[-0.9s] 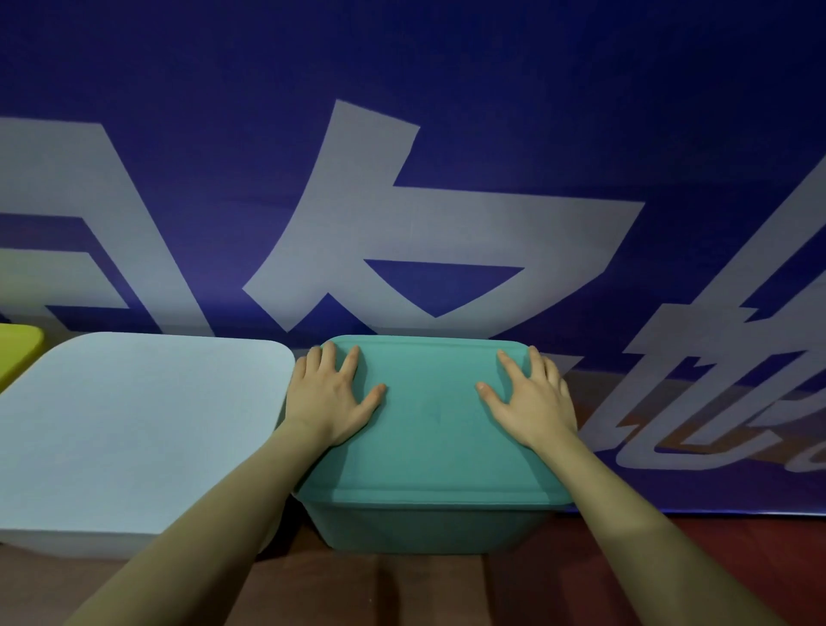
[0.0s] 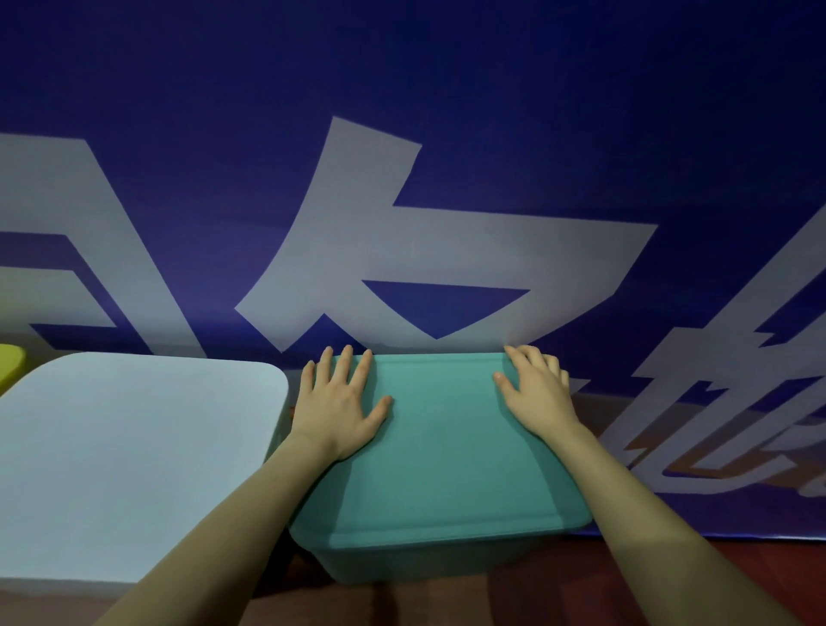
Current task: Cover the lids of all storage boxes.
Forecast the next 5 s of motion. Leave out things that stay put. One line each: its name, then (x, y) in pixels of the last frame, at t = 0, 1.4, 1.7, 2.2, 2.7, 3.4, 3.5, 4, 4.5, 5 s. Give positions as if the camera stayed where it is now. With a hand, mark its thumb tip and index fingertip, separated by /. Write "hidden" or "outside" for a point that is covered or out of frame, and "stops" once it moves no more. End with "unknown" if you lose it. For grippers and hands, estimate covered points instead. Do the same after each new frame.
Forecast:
teal plastic box lid: (441, 441) (441, 466) (439, 468) (438, 469) (439, 467) (434, 465) (435, 466) (433, 462) (425, 460) (425, 462)
left hand: (389, 394)/(367, 345) (392, 397)/(376, 348) (394, 389)/(377, 342) (395, 398)/(378, 350) (391, 392)/(364, 347) (377, 420)/(353, 373) (378, 421)/(354, 373) (374, 424)/(348, 375) (372, 424)/(364, 372) (374, 426)/(364, 373)
right hand: (496, 370)/(507, 341) (506, 378)/(510, 379) (507, 378)/(510, 378) (506, 379)/(510, 380) (517, 399)/(535, 373) (518, 426)/(538, 390) (515, 426)/(537, 389) (504, 422)/(526, 383) (484, 412)/(483, 367) (475, 411)/(483, 371)

